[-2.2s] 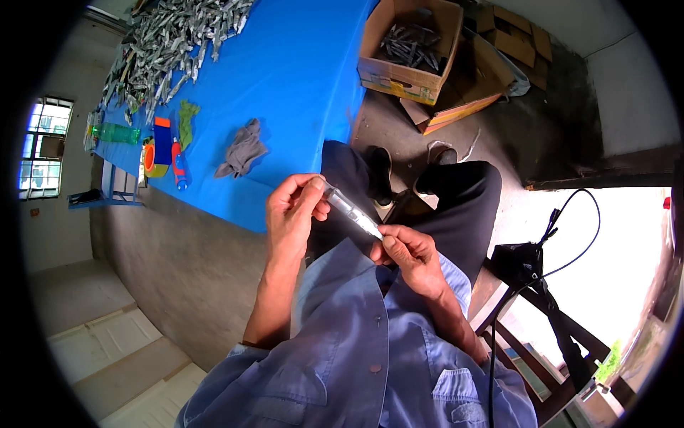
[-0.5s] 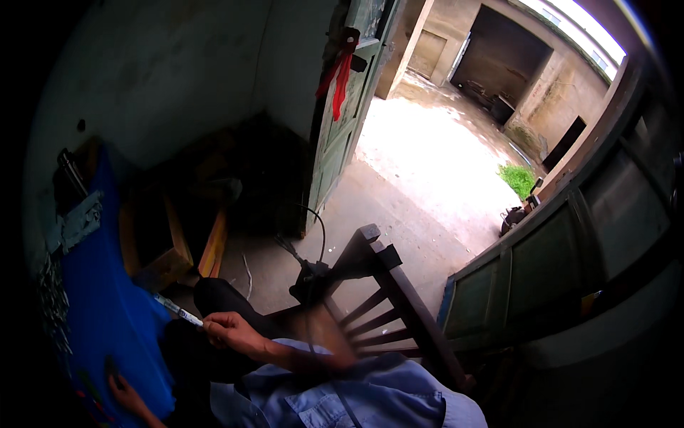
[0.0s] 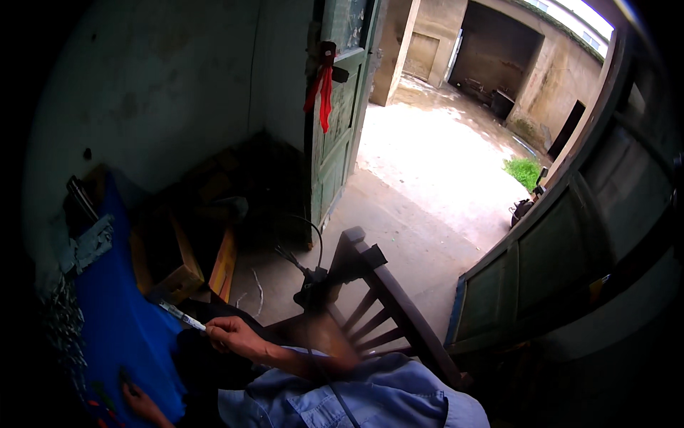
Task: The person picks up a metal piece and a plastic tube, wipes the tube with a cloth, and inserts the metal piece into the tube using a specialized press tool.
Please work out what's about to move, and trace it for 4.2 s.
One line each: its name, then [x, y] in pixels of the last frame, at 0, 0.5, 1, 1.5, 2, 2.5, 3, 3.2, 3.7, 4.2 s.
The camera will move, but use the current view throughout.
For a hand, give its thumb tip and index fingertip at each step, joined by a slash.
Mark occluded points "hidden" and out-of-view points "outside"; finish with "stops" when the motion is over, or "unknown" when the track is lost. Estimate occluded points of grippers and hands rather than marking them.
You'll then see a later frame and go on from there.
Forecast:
silver tube in clear plastic wrap: [182, 316] [174, 303] [146, 294] [131, 291] [143, 352] [142, 359] [147, 356] [142, 357] [150, 357] [151, 358]
grey cloth: [125, 378] [126, 378] [128, 380] [130, 381] [129, 382] [137, 342] [126, 346] [143, 342] [135, 345] [136, 344]
left hand: [129, 383]/[123, 382] [129, 384]/[122, 382] [134, 380]/[128, 380] [142, 389]/[135, 387] [142, 391]/[132, 389] [157, 356]/[149, 350] [135, 357]/[132, 358] [152, 356]/[148, 355] [140, 354]/[138, 357] [140, 354]/[138, 357]
right hand: [207, 328]/[206, 338] [198, 317]/[197, 327] [182, 315]/[172, 320] [156, 303]/[152, 312] [159, 350]/[157, 347] [169, 357]/[168, 354] [164, 355]/[161, 352] [167, 357]/[168, 357] stops

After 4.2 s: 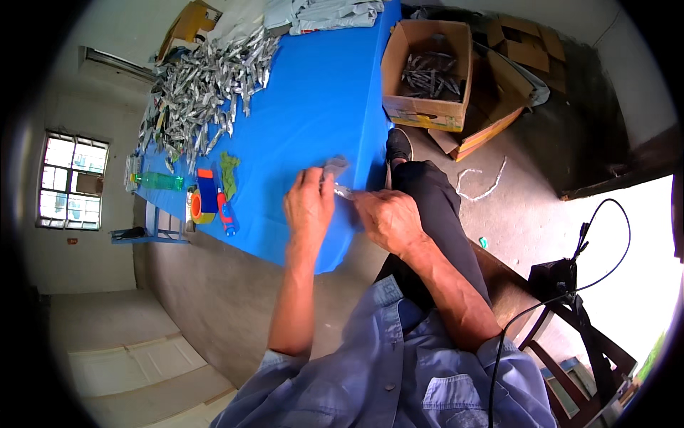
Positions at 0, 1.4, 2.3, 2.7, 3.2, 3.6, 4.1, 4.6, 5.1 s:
silver tube in clear plastic wrap: [341, 190] [342, 194] [330, 191] [338, 195] [344, 200] [335, 197] [334, 198] [346, 201] [312, 195]
grey cloth: [333, 168] [328, 174] [343, 181] [329, 178] [338, 181] [309, 183] [316, 183] [337, 185] [341, 185]
left hand: [329, 176]/[322, 176] [333, 186]/[326, 186] [340, 194]/[331, 191] [323, 185]/[315, 186] [335, 190]/[328, 189] [304, 187]/[298, 188] [315, 190]/[307, 189] [335, 196]/[329, 193] [347, 198]/[340, 193]

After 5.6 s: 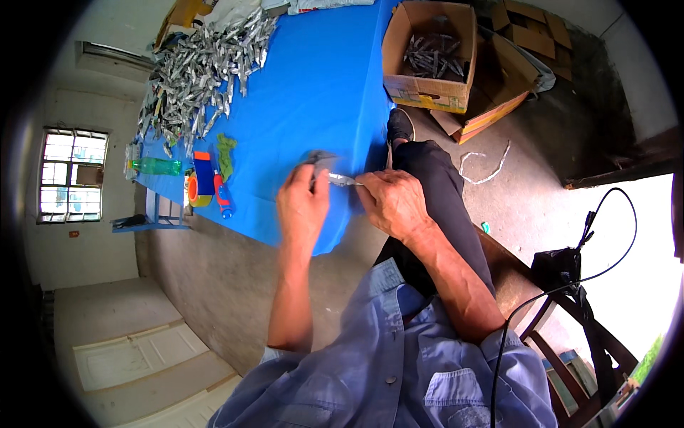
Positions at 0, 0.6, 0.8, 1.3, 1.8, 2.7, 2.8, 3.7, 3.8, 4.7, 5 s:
silver tube in clear plastic wrap: [337, 179] [333, 178] [307, 174] [335, 175] [333, 172] [330, 169] [332, 169] [318, 155] [337, 167] [335, 163] [343, 145]
grey cloth: [322, 162] [313, 162] [343, 163] [305, 161] [319, 156] [297, 153] [306, 153] [347, 155] [325, 148] [278, 165] [255, 188]
left hand: [324, 171]/[317, 172] [314, 170]/[306, 176] [348, 177]/[342, 172] [306, 171]/[301, 173] [316, 163]/[309, 164] [295, 158]/[291, 163] [305, 164]/[300, 167] [345, 167]/[338, 164] [323, 158]/[315, 159] [274, 167]/[273, 179] [251, 185]/[248, 207]
right hand: [362, 188]/[365, 187] [361, 188]/[366, 187] [367, 188]/[365, 183] [363, 188]/[367, 187] [362, 188]/[361, 181] [365, 188]/[368, 188] [367, 187]/[370, 186] [364, 184]/[373, 190] [361, 184]/[372, 190] [367, 181]/[370, 181] [373, 164]/[373, 168]

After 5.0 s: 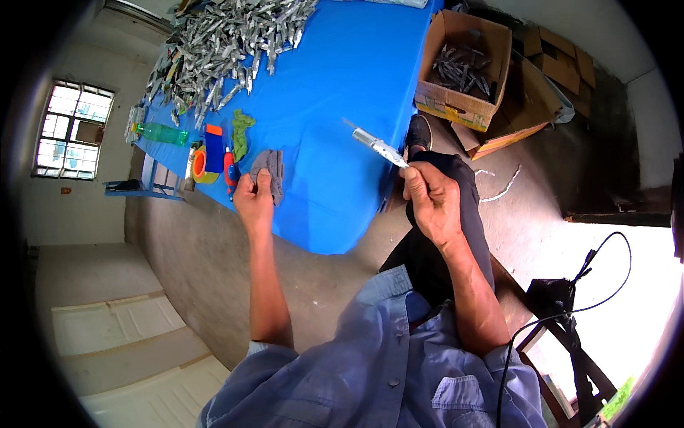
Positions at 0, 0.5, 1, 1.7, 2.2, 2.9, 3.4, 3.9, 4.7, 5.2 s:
silver tube in clear plastic wrap: [377, 146] [413, 125] [413, 127] [411, 132] [397, 115] [392, 123] [381, 110] [386, 115] [403, 117] [409, 118]
grey cloth: [268, 172] [385, 211] [374, 200] [404, 244] [283, 114] [323, 59] [328, 57] stops
left hand: [265, 169]/[259, 192] [376, 216]/[368, 212] [373, 215]/[359, 215] [384, 238]/[372, 238] [282, 121]/[285, 124] [317, 71]/[312, 63] [324, 69]/[318, 61] stops
right hand: [405, 171]/[402, 174] [444, 162]/[430, 168] [443, 164]/[430, 170] [439, 165]/[427, 170] [426, 143]/[416, 154] [419, 145]/[421, 140] [394, 146]/[390, 116] [398, 131]/[397, 103] [425, 143]/[429, 126] [432, 148]/[432, 143]

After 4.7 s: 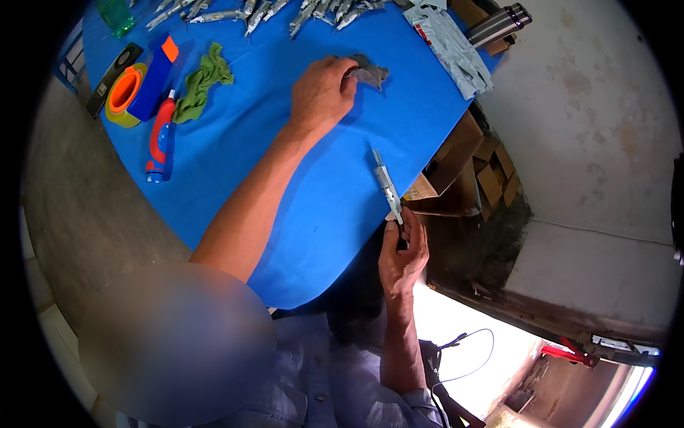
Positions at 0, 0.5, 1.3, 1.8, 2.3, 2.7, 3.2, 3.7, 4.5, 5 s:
right hand: [395, 223]/[405, 209] [397, 229]/[395, 221] [400, 229]/[397, 220] [402, 228]/[397, 218] [400, 228]/[396, 218] [398, 227]/[395, 218] [396, 229]/[395, 219] [395, 229]/[395, 219] [389, 230]/[390, 219] [388, 227]/[387, 218]

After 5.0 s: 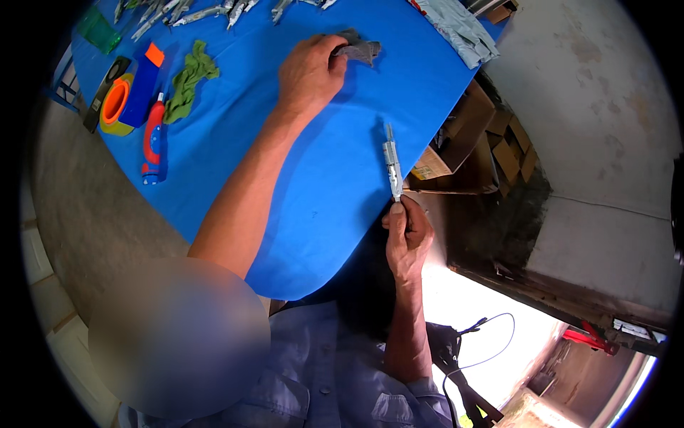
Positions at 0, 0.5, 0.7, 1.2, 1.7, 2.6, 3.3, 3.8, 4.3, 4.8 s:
silver tube in clear plastic wrap: [392, 164] [386, 166] [441, 182] [473, 186] hidden hidden hidden hidden hidden hidden
left hand: [343, 56]/[342, 42] [340, 55]/[341, 41] [337, 56]/[338, 41] [331, 57]/[330, 44] [331, 58]/[328, 44] [341, 65]/[342, 51] [343, 67]/[345, 53] [337, 67]/[339, 51] [331, 66]/[336, 51] [326, 68]/[333, 52]
right hand: [396, 208]/[395, 199] [401, 205]/[393, 200] [439, 217]/[425, 212] [469, 209]/[454, 208] [433, 194]/[420, 191] [397, 171]/[397, 161] [389, 160]/[386, 154] [379, 161]/[378, 154] [373, 158]/[374, 151] [372, 156]/[374, 148]

